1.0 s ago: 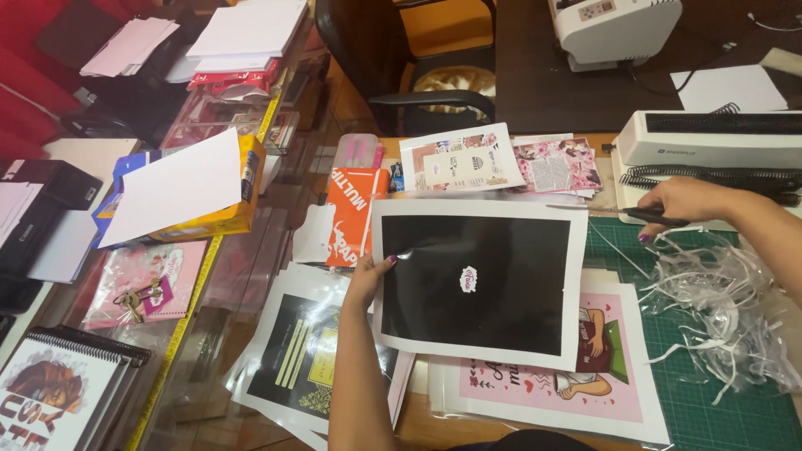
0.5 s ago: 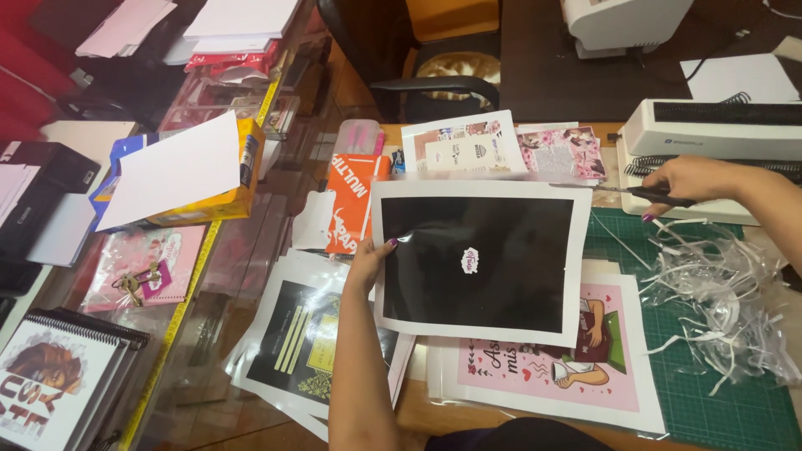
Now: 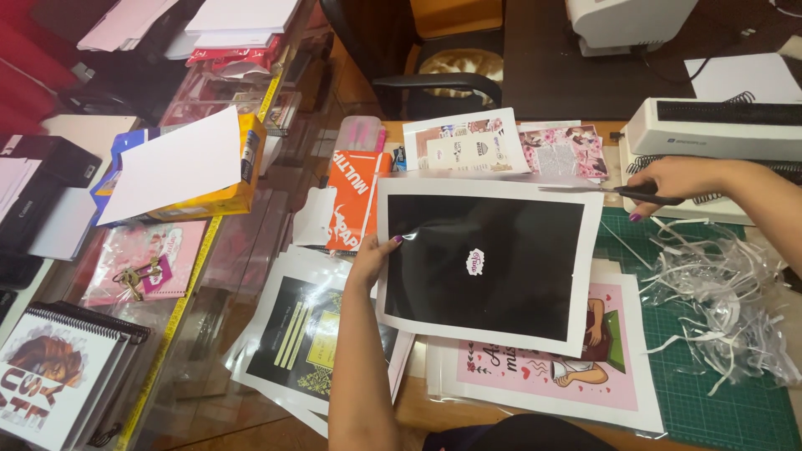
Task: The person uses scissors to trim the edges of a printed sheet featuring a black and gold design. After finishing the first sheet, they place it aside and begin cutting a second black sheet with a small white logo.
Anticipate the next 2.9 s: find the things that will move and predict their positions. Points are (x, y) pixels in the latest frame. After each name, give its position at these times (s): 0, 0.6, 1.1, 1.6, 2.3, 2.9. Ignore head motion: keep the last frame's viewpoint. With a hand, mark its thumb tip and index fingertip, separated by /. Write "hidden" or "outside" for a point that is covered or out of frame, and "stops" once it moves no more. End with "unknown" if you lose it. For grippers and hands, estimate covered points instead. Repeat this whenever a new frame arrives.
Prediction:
black printed sheet with small white logo: (477, 263) (482, 271) (489, 274) (496, 281) (518, 290) (530, 295)
black-handled scissors: (620, 190) (604, 196) (595, 196) (582, 200) (569, 202) (561, 207)
left hand: (400, 239)/(404, 231) (404, 245)/(405, 239) (409, 246)/(411, 239) (415, 251)/(416, 245) (435, 254)/(440, 248) (449, 256)/(452, 244)
right hand: (631, 220)/(644, 209) (621, 224)/(627, 215) (602, 218)/(607, 216) (597, 217)/(596, 217) (583, 220)/(579, 218) (583, 219)/(576, 222)

